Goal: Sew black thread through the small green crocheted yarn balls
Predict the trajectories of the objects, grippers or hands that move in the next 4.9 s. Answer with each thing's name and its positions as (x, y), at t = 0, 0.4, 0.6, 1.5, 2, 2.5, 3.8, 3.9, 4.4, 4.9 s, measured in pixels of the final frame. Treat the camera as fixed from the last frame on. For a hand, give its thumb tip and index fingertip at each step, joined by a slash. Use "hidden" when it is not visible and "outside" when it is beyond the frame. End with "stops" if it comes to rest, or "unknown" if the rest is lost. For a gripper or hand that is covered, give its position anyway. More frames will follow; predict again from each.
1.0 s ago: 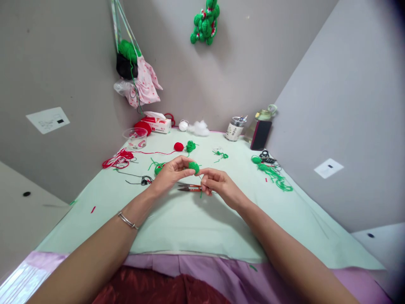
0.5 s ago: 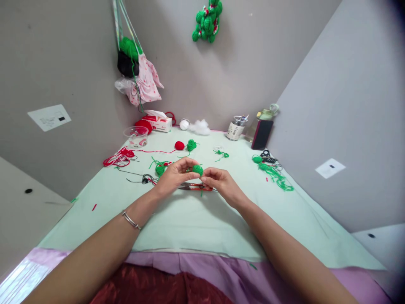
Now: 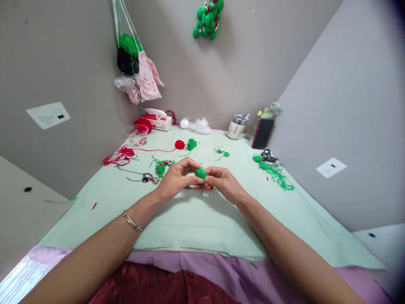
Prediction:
small green crocheted ball: (200, 173) (200, 172) (200, 173) (198, 175) (200, 173) (201, 171) (197, 178) (197, 178) (196, 174) (181, 160)
black thread with needle: (209, 187) (210, 187) (209, 187) (212, 187) (213, 188) (214, 187) (208, 183) (208, 183) (210, 161) (236, 155)
left hand: (205, 181)/(199, 170) (203, 177)/(198, 167) (204, 179)/(199, 169) (200, 180)/(201, 173) (202, 178)/(201, 170) (203, 178)/(201, 168) (197, 182)/(198, 178) (197, 182)/(198, 177) (198, 177)/(200, 171) (182, 155)/(185, 159)
right hand: (202, 178)/(203, 179) (204, 178)/(201, 178) (204, 178)/(203, 178) (201, 179)/(200, 177) (204, 177)/(204, 178) (207, 176)/(203, 174) (205, 174)/(202, 177) (203, 176)/(200, 178) (226, 148)/(227, 150) (291, 134)/(296, 145)

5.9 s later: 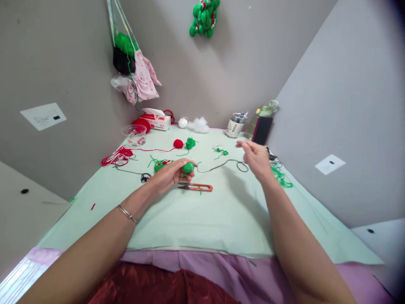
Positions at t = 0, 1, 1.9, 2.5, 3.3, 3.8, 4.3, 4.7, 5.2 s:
small green crocheted ball: (188, 168) (196, 171) (187, 158) (188, 158) (190, 160) (191, 163) (191, 169) stops
black thread with needle: hidden (212, 175) (222, 173) (194, 180) (190, 178) (191, 178) (197, 182) (226, 158) (202, 175)
left hand: (189, 161)/(196, 166) (194, 172)/(202, 165) (193, 165)/(187, 153) (192, 164)/(190, 152) (194, 165)/(191, 157) (196, 167)/(192, 159) (197, 173)/(197, 165) stops

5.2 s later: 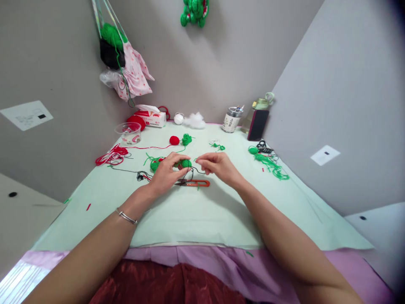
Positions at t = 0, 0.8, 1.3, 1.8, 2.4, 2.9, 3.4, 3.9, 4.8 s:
black thread with needle: (198, 171) (198, 172) (208, 162) (229, 155) (219, 159) (204, 168) (194, 168) (194, 169) (215, 160)
left hand: (190, 169)/(191, 160) (190, 169)/(191, 161) (190, 170)/(191, 163) (190, 176)/(193, 168) (188, 166)/(188, 158) (192, 171)/(193, 162) (187, 160)/(188, 155) (188, 162)/(188, 155) (192, 168)/(192, 160)
right hand: (200, 161)/(199, 163) (196, 166)/(194, 168) (213, 155)/(215, 157) (260, 131)/(263, 136) (193, 167)/(192, 174) (206, 154)/(202, 157) (201, 160)/(199, 164) (198, 167)/(195, 170) (194, 167)/(196, 168)

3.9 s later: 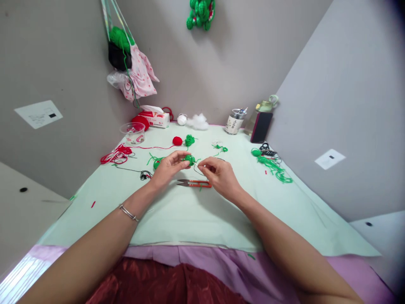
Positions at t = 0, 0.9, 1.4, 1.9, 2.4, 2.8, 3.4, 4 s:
black thread with needle: (197, 170) (218, 161) (201, 169) (206, 167) (211, 165) (219, 161) (203, 164) (200, 165)
left hand: (191, 162)/(191, 155) (195, 168)/(195, 161) (194, 170)/(195, 163) (191, 167)/(194, 161) (193, 168)/(192, 163) (192, 168)/(196, 162) stops
right hand: (200, 167)/(198, 170) (196, 167)/(198, 168) (213, 148)/(215, 151) unknown

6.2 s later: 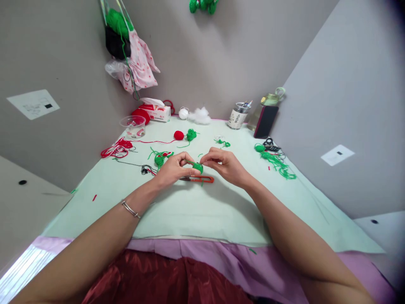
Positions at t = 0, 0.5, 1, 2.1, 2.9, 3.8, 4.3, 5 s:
small green crocheted ball: (197, 168) (196, 166) (197, 163) (165, 141) (183, 149) (187, 146) (185, 143) (194, 153)
black thread with needle: (204, 167) (205, 171) (205, 169) (237, 148) (190, 162) (200, 165) (210, 168) (205, 170)
left hand: (201, 172)/(193, 166) (204, 171)/(189, 165) (203, 168)/(190, 163) (166, 143)/(158, 141) (189, 152)/(184, 143) (187, 148)/(188, 143) (183, 144)/(183, 140) (193, 158)/(195, 147)
right hand: (204, 162)/(200, 165) (204, 160)/(200, 161) (205, 158)/(202, 162) (324, 110)/(314, 109) (191, 166)/(191, 172) (206, 156)/(200, 141) (208, 150)/(205, 150) (201, 155)/(200, 155)

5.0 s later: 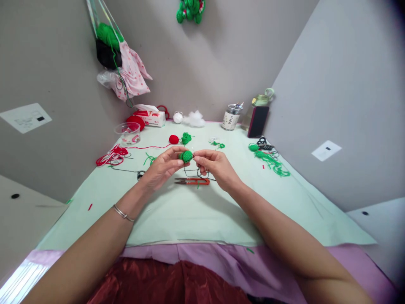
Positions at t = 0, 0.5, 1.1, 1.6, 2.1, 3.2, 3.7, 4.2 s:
small green crocheted ball: (187, 156) (183, 154) (177, 152) (180, 150) (183, 154) (186, 162) (182, 164) (180, 156)
black thread with needle: (198, 172) (203, 172) (177, 171) (193, 185) (192, 186) (190, 186) (203, 191) (224, 198)
left hand: (185, 162)/(187, 151) (184, 160)/(185, 149) (181, 157)/(176, 147) (181, 155)/(178, 146) (184, 158)/(180, 150) (191, 168)/(189, 161) (183, 168)/(186, 161) (184, 162)/(183, 152)
right hand: (193, 158)/(193, 158) (200, 152)/(202, 154) (179, 191)/(183, 197) (192, 161)/(190, 163) (190, 165)/(189, 169) (192, 165)/(192, 170) unknown

